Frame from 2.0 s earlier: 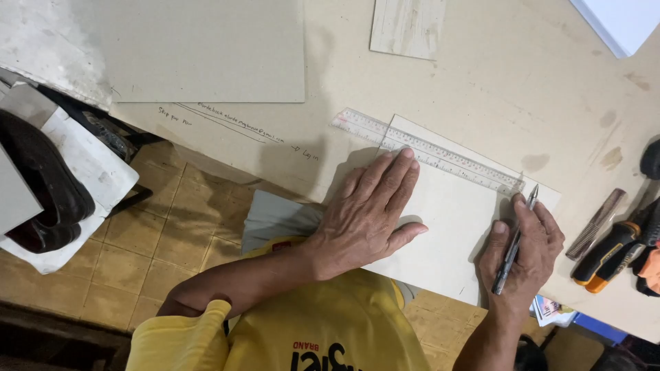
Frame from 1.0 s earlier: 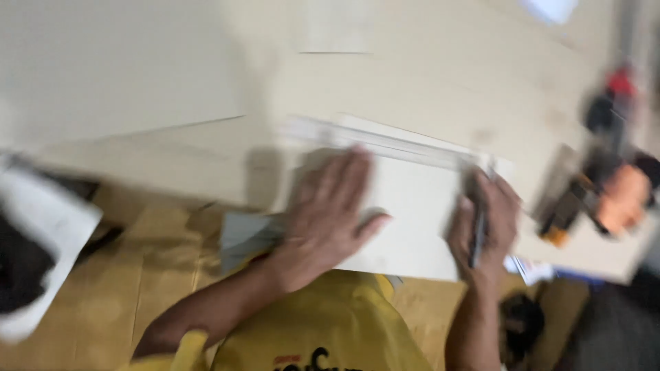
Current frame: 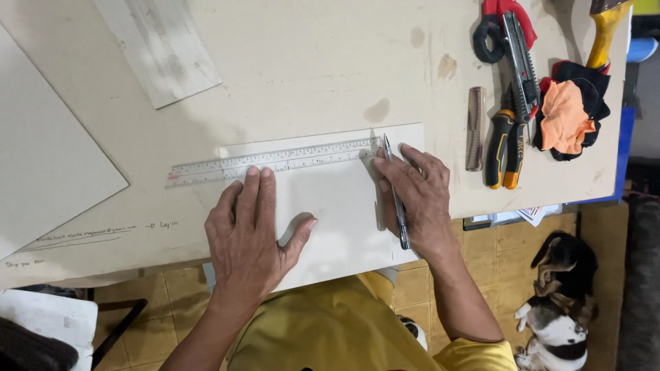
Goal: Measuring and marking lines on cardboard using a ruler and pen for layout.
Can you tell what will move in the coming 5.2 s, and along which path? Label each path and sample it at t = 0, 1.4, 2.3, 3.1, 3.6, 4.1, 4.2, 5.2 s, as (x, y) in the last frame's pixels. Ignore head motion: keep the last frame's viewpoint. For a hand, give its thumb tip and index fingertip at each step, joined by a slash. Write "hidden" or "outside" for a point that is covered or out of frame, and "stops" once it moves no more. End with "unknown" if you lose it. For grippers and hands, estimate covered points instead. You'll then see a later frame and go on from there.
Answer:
black ballpoint pen: (396, 193) (385, 189) (382, 189) (411, 181) (424, 181) (396, 181) (396, 181) (434, 173)
left hand: (315, 217)/(268, 173) (308, 221)/(255, 169) (305, 219)/(249, 169) (305, 212)/(264, 163) (316, 212)/(268, 164) stops
right hand: (388, 178)/(377, 163) (375, 176)/(368, 152) (372, 177)/(366, 153) (393, 167)/(396, 139) (407, 166)/(402, 141) (388, 169)/(378, 151) (387, 169)/(378, 151) (420, 159)/(422, 134)

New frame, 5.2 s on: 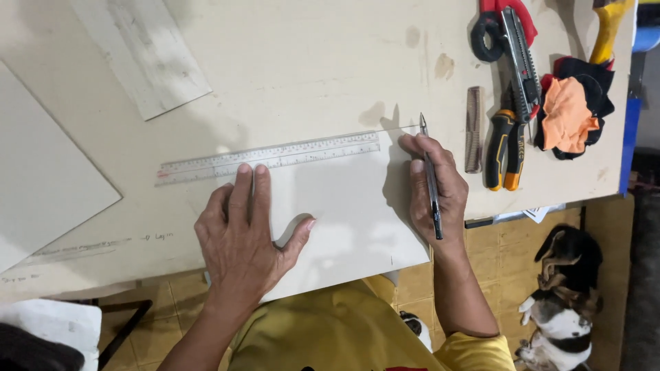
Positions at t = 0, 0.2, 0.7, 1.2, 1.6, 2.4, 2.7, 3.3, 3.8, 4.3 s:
clear plastic ruler: (268, 159) (268, 159) (266, 161) (267, 159) (262, 159) (275, 160) (276, 161) (276, 161) (275, 160) (281, 179)
black ballpoint pen: (431, 177) (395, 191) (383, 193) (382, 193) (386, 199) (432, 191) (433, 190) (430, 191) (428, 190) (418, 199)
left hand: (312, 218)/(262, 172) (306, 223)/(255, 172) (306, 226)/(247, 176) (303, 226)/(245, 176) (306, 224)/(260, 166) (333, 206)/(293, 161) (346, 208)/(326, 154) (350, 203)/(329, 152) (349, 204)/(328, 153) outside/(410, 360)
right hand: (417, 163)/(419, 137) (381, 178)/(376, 155) (369, 181)/(364, 157) (369, 180)/(364, 157) (371, 180)/(369, 158) (404, 177)/(400, 159) (405, 175)/(400, 159) (403, 174)/(397, 160) (400, 175)/(395, 161) (396, 189)/(396, 172)

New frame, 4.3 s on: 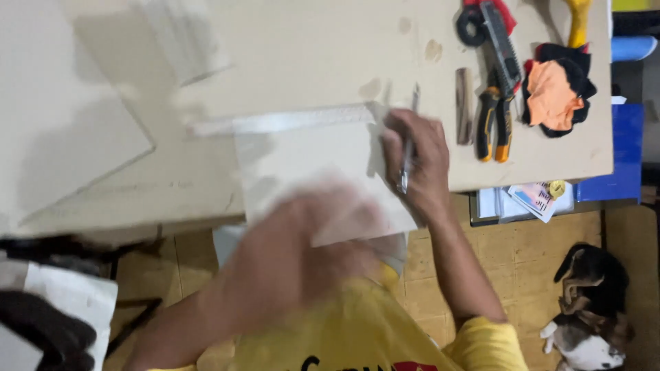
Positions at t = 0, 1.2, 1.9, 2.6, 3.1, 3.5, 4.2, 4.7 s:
clear plastic ruler: (289, 121) (315, 134) (329, 229) (341, 229) (354, 239) (359, 247) (351, 230) (352, 218)
black ballpoint pen: (409, 142) (429, 196) (439, 266) (438, 260) (431, 268) (435, 280) (434, 279) (451, 249)
marked cardboard sheet: (328, 175) (331, 182) (325, 162) (315, 162) (321, 164) (320, 165) (295, 154) (292, 149)
left hand: (388, 251)/(391, 247) (246, 239)/(264, 224) (310, 254)/(304, 246) (293, 242)/(300, 242) (304, 245)/(309, 244) (304, 248)/(311, 247) (294, 242)/(301, 241) (294, 227)/(300, 222)
right hand: (389, 132)/(390, 118) (395, 182)/(410, 169) (408, 249)/(423, 239) (433, 241)/(421, 229) (414, 242)/(411, 245) (416, 259)/(415, 261) (435, 260)/(424, 246) (447, 227)/(441, 213)

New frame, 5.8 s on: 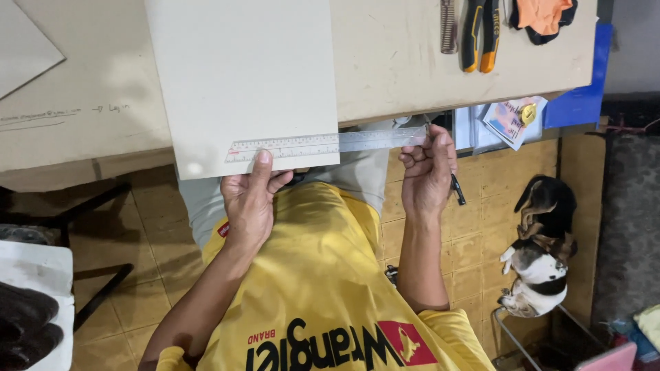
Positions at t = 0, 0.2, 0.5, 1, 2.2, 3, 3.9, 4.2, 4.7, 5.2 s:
clear plastic ruler: (328, 143) (331, 145) (332, 146) (314, 148) (305, 64) (357, 166) (341, 139) (337, 139) (351, 142) (346, 152)
black ballpoint pen: (445, 163) (448, 166) (450, 169) (435, 172) (419, 179) (435, 161) (450, 179) (446, 179) (446, 186) (440, 187)
marked cardboard sheet: (245, 60) (246, 60) (248, 62) (249, 63) (284, 85) (284, 88) (284, 88) (288, 86) (290, 90) (320, 95)
left hand: (265, 155)/(266, 141) (266, 153)/(266, 141) (268, 159)/(270, 149) (318, 212)/(319, 188) (237, 173)/(215, 135) (299, 215)/(322, 195) (189, 169)/(205, 177) (222, 170)/(225, 156) (310, 220)/(313, 199) (252, 190)/(231, 159)
right hand: (443, 139)/(435, 127) (441, 141)/(439, 130) (441, 144)/(442, 135) (420, 145)/(425, 135) (398, 156)/(413, 144) (427, 143)/(415, 130) (434, 152)/(434, 151) (429, 152)/(427, 155) (423, 158)/(425, 160) (412, 160)/(417, 160)

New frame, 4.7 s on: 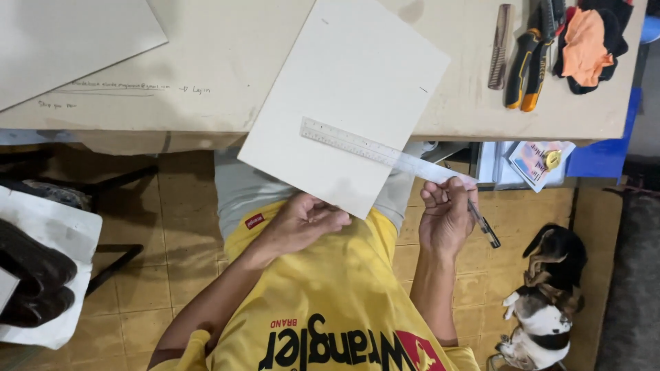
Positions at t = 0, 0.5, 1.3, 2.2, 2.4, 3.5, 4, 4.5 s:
clear plastic ruler: (388, 156) (381, 165) (381, 172) (378, 172) (378, 171) (438, 102) (448, 106) (465, 119)
black ballpoint pen: (474, 210) (468, 210) (472, 214) (467, 209) (468, 209) (523, 174) (531, 181) (530, 193)
marked cardboard sheet: (346, 99) (373, 107) (376, 111) (372, 115) (372, 115) (321, 47) stops
left hand: (345, 220)/(348, 202) (296, 184)/(281, 152) (298, 165)/(289, 150) (296, 163)/(286, 145) (296, 164)/(287, 144) unknown
right hand: (456, 180)/(457, 183) (443, 181)/(448, 182) (442, 185)/(449, 191) (442, 185)/(444, 187) (442, 185)/(443, 186) (515, 146)/(515, 148) (523, 151)/(522, 153) (522, 166)/(522, 172)

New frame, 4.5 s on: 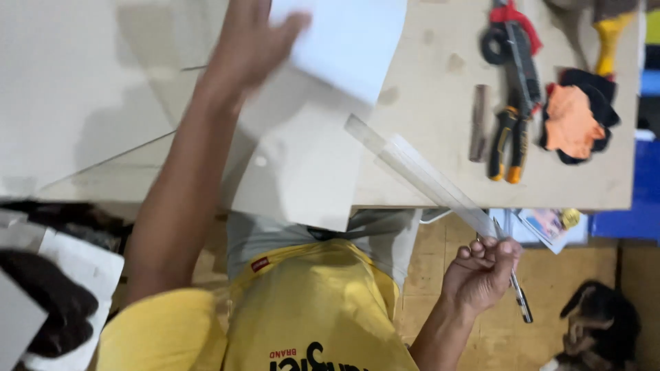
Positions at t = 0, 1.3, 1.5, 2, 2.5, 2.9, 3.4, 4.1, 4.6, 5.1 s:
clear plastic ruler: (445, 191) (313, 198) (323, 198) (323, 197) (321, 196) (324, 199) (315, 200) (320, 198) (338, 197) (383, 179)
black ballpoint pen: (513, 272) (433, 221) (444, 218) (446, 217) (445, 216) (452, 217) (431, 218) (445, 220) (444, 221) (476, 248)
right hand: (503, 242)/(504, 248) (389, 203)/(392, 207) (399, 206)/(404, 208) (402, 206)/(411, 204) (401, 205)/(412, 203) (400, 206)/(408, 205) (386, 204)/(391, 206) (400, 206)/(410, 205) (399, 206)/(407, 207) (445, 216)/(442, 222)

